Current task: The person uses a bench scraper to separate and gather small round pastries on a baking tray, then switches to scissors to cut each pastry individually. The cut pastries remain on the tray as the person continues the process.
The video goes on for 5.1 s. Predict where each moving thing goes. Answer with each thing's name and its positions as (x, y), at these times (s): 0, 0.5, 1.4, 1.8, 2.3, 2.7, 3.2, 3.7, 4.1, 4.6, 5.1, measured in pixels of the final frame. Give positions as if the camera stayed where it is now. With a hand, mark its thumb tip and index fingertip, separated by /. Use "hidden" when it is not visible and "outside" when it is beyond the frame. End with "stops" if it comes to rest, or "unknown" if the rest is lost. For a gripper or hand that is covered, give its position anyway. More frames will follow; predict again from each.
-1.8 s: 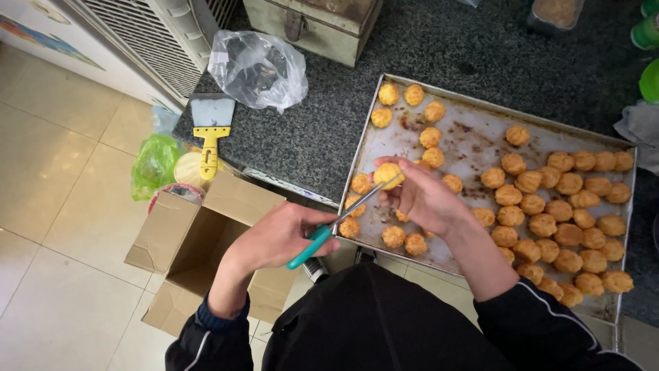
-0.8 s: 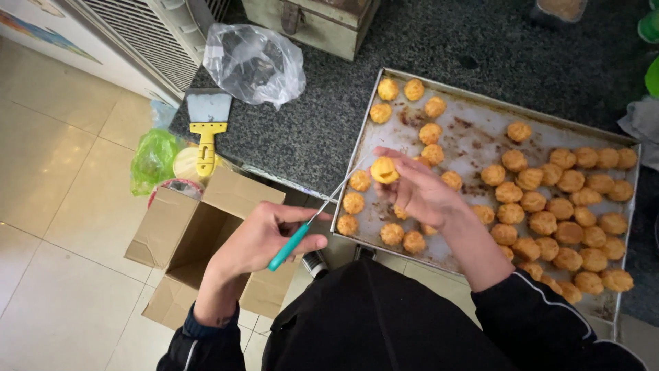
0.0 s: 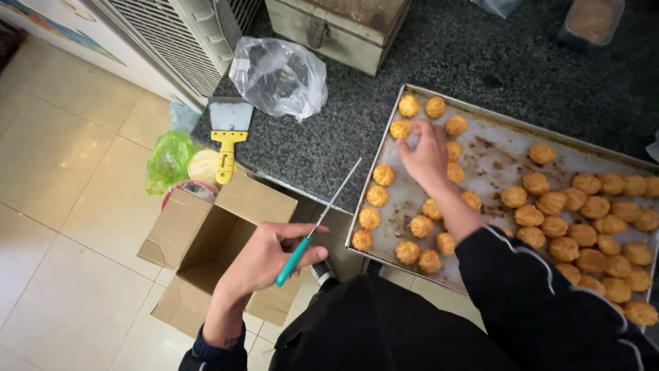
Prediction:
teal-handled scissors: (312, 233) (310, 228) (338, 245) (336, 241) (336, 241) (335, 240) (334, 241) (335, 244) (345, 240) (346, 239) (341, 242)
small round golden pastry: (401, 129) (413, 132) (427, 179) (420, 176) (419, 178) (418, 176) (414, 177) (414, 186) (408, 189) (400, 194) (400, 194)
left hand: (327, 254)/(328, 230) (323, 250)/(327, 232) (348, 269)/(357, 244) (347, 266)/(353, 239) (346, 265)/(354, 237) (346, 264)/(353, 238) (344, 266)/(353, 238) (344, 269)/(352, 241) (354, 264)/(357, 251) (352, 264)/(356, 241) (348, 266)/(354, 246)
right hand: (398, 142)/(413, 127) (406, 135)/(414, 121) (436, 175)/(412, 156) (435, 171)/(412, 149) (442, 168)/(408, 155) (436, 168)/(406, 155) (435, 165)/(406, 154) (428, 175)/(403, 162) (425, 175)/(401, 162) (416, 180)/(390, 170) (417, 178)/(391, 171)

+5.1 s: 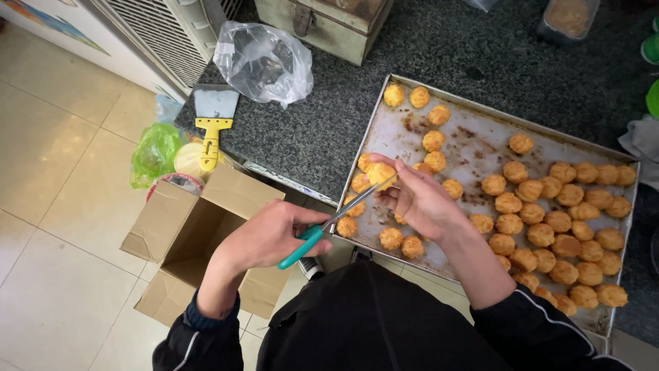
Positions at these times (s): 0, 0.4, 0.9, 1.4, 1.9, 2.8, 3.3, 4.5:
teal-handled scissors: (324, 226) (326, 227) (301, 221) (291, 221) (281, 217) (319, 234) (313, 240) (322, 228)
small round golden pastry: (381, 175) (381, 175) (388, 158) (376, 143) stops
small round golden pastry: (393, 95) (393, 95) (393, 95) (393, 95) (391, 90) (391, 166) (387, 171) (378, 173)
left hand: (331, 248)/(337, 230) (333, 249)/(336, 237) (312, 242)/(317, 217) (305, 241)/(306, 218) (298, 234)/(300, 222) (328, 257)/(338, 233) (321, 262)/(330, 236) (330, 250)/(335, 231)
right hand: (400, 164)/(375, 158) (398, 164)/(377, 156) (390, 165)/(391, 144) (378, 145)/(387, 132) (391, 108)/(399, 89) (408, 167)/(386, 150) (411, 163)/(386, 147) (400, 162)/(377, 153)

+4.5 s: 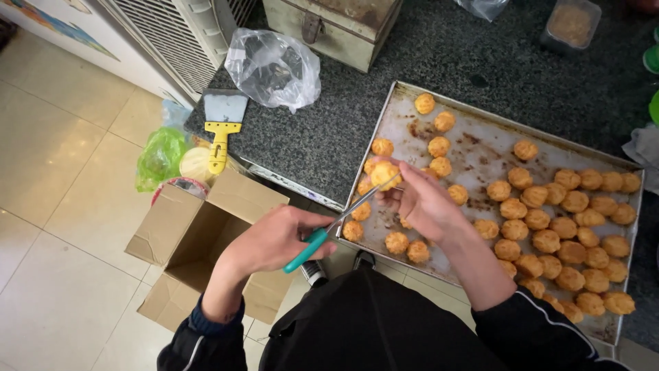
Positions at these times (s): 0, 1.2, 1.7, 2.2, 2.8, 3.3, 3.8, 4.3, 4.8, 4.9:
teal-handled scissors: (328, 229) (304, 221) (300, 218) (302, 219) (306, 221) (332, 222) (328, 228) (335, 225) stops
small round golden pastry: (385, 175) (402, 129) (387, 131) stops
small round golden pastry: (424, 103) (424, 103) (424, 103) (425, 101) (441, 91) (408, 152) (401, 162) (394, 167) (386, 170) (385, 171)
left hand: (336, 251)/(341, 233) (317, 242)/(322, 216) (317, 235)/(321, 219) (318, 238)/(319, 222) (322, 239)/(324, 221) (343, 248)/(348, 219) (336, 252)/(341, 227) (343, 246)/(347, 223) stops
right hand: (405, 165)/(382, 157) (394, 133)/(407, 121) (386, 132)/(396, 122) (430, 105)/(439, 102) (436, 102)/(445, 84) (424, 149)/(399, 134) (419, 153)/(394, 141) (408, 156)/(383, 150) (400, 158)/(372, 159) (400, 158)/(373, 159)

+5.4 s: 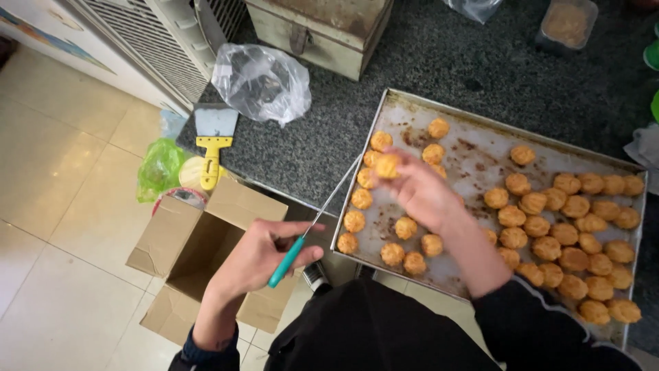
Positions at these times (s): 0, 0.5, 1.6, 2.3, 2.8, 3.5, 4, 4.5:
teal-handled scissors: (306, 233) (291, 238) (312, 240) (323, 257) (315, 258) (317, 258) (324, 255) (309, 244)
small round golden pastry: (387, 166) (386, 121) stops
small round golden pastry: (438, 128) (438, 128) (423, 149) (393, 185) (391, 184) (390, 187) (378, 198) (381, 189)
left hand: (320, 253)/(323, 227) (307, 256)/(310, 239) (328, 262)/(333, 241) (333, 279)/(341, 251) (323, 281)/(330, 252) (325, 281)/(331, 255) (327, 278)/(334, 257) (324, 269)/(332, 239)
right hand: (397, 165)/(385, 146) (379, 125)/(390, 114) (428, 148)/(417, 135) (414, 181)/(384, 166) (411, 181)/(385, 167) (409, 183)/(386, 168) (393, 191)/(366, 183) (396, 185)/(378, 169)

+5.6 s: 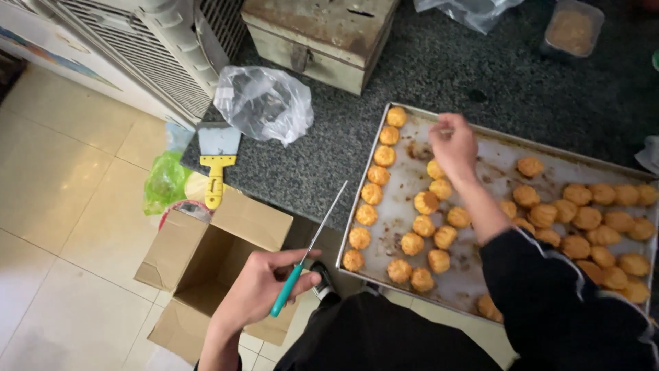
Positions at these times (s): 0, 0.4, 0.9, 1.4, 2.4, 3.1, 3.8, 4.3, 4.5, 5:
teal-handled scissors: (304, 261) (330, 277) (332, 306) (334, 318) (330, 330) (323, 320) (329, 318) stops
small round golden pastry: (399, 271) (400, 275) (399, 276) (426, 264) (406, 272) (395, 279) (389, 284) (391, 286) (396, 281) (398, 281)
left hand: (319, 280)/(322, 260) (346, 297)/(346, 274) (347, 331)/(346, 300) (342, 347)/(348, 315) (339, 355)/(350, 322) (328, 348)/(338, 312) (333, 348)/(341, 313) (338, 344)/(347, 314) (338, 347)/(349, 317) (342, 349)/(351, 320)
right hand: (434, 130)/(438, 119) (395, 265)/(397, 250) (394, 279)/(391, 260) (439, 237)/(422, 219) (427, 243)/(401, 226) (419, 240)/(394, 224) (412, 243)/(389, 234) (407, 244)/(382, 239) (413, 240)/(388, 235) (412, 244)/(389, 231)

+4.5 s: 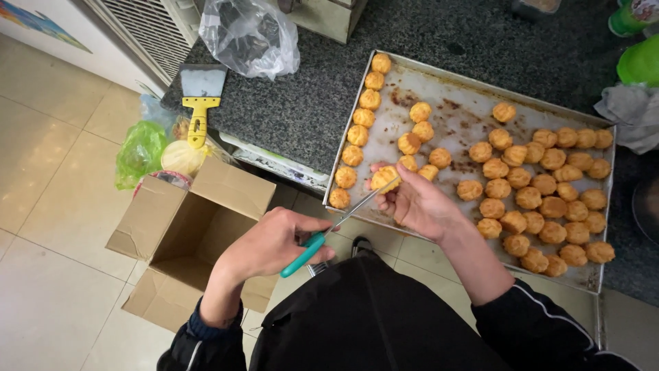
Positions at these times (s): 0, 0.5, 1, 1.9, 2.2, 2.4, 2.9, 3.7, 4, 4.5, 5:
teal-handled scissors: (326, 232) (323, 227) (314, 224) (315, 225) (323, 226) (331, 230) (323, 231) stops
small round golden pastry: (385, 179) (387, 177) (367, 198) (362, 204) stops
small round golden pastry: (398, 181) (398, 181) (398, 181) (399, 179) (416, 166) (412, 166) (402, 162) (399, 164) (389, 170) stops
right hand: (399, 165)/(374, 165) (398, 169)/(376, 161) (357, 211)/(364, 190) (395, 190)/(407, 172) (423, 173)/(412, 151) (425, 169)/(399, 146) (421, 159)/(388, 144) (420, 157)/(382, 147) (407, 158)/(377, 152) (401, 164)/(370, 157) (399, 167)/(379, 148)

